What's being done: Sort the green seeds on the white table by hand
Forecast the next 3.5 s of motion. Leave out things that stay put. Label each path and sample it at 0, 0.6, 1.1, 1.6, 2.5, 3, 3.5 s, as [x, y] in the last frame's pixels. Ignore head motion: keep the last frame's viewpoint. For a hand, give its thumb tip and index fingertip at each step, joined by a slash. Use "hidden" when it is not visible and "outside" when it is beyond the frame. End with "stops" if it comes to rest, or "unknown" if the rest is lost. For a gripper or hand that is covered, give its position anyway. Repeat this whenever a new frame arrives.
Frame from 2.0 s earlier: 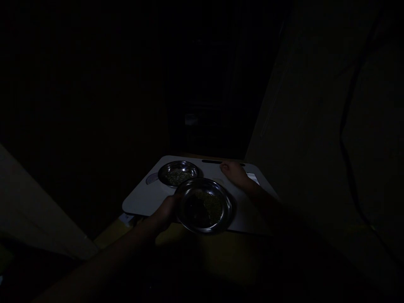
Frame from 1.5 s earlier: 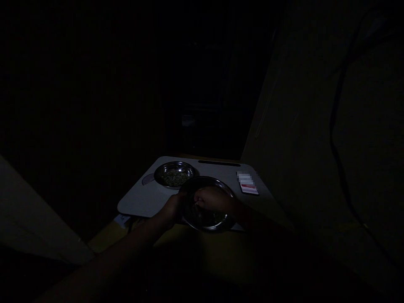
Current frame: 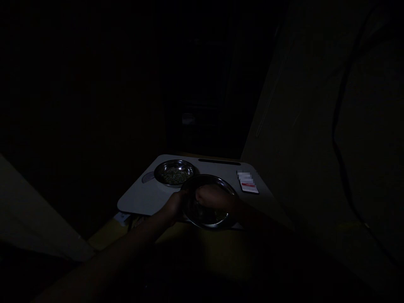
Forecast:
steel plate of green seeds: [208, 201] [207, 202] [193, 204] [198, 203] [202, 198] stops
left hand: [190, 191]/[196, 197] [188, 191]/[193, 196] [175, 195]/[180, 198] [179, 195]/[185, 198] [185, 190]/[190, 193] stops
right hand: [199, 198]/[199, 200] [201, 195]/[200, 196] [226, 180]/[225, 183] [224, 177]/[223, 180] [211, 208]/[208, 209] [210, 205]/[211, 209] unknown

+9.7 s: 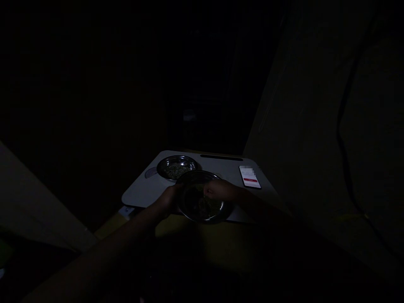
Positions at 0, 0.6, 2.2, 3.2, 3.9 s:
right hand: [208, 194]/[206, 197] [207, 196]/[206, 198] [223, 170]/[221, 172] [209, 203]/[207, 205] [212, 200]/[210, 202]

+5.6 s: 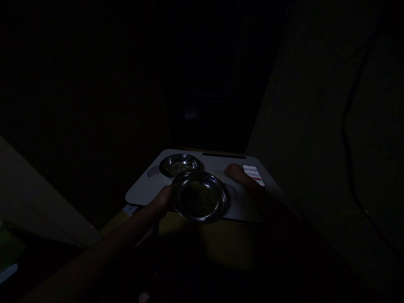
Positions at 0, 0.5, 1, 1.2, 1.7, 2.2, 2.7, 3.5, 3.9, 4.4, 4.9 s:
right hand: [226, 173]/[226, 176] [227, 169]/[225, 172] [224, 167]/[220, 169] [213, 183]/[210, 185] [208, 210]/[206, 214] [208, 212]/[207, 216] [208, 217]/[206, 219] [221, 173]/[218, 174] [226, 173]/[225, 175] [227, 171]/[226, 175] [216, 172]/[212, 175]

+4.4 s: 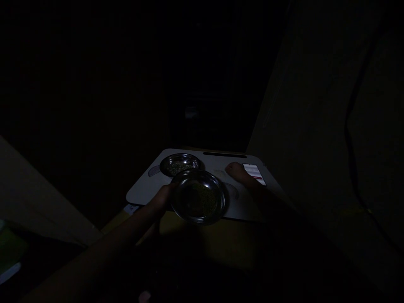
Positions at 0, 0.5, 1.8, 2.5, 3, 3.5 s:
right hand: [228, 169]/[227, 174] [216, 171]/[213, 173] [208, 214]/[205, 216] stops

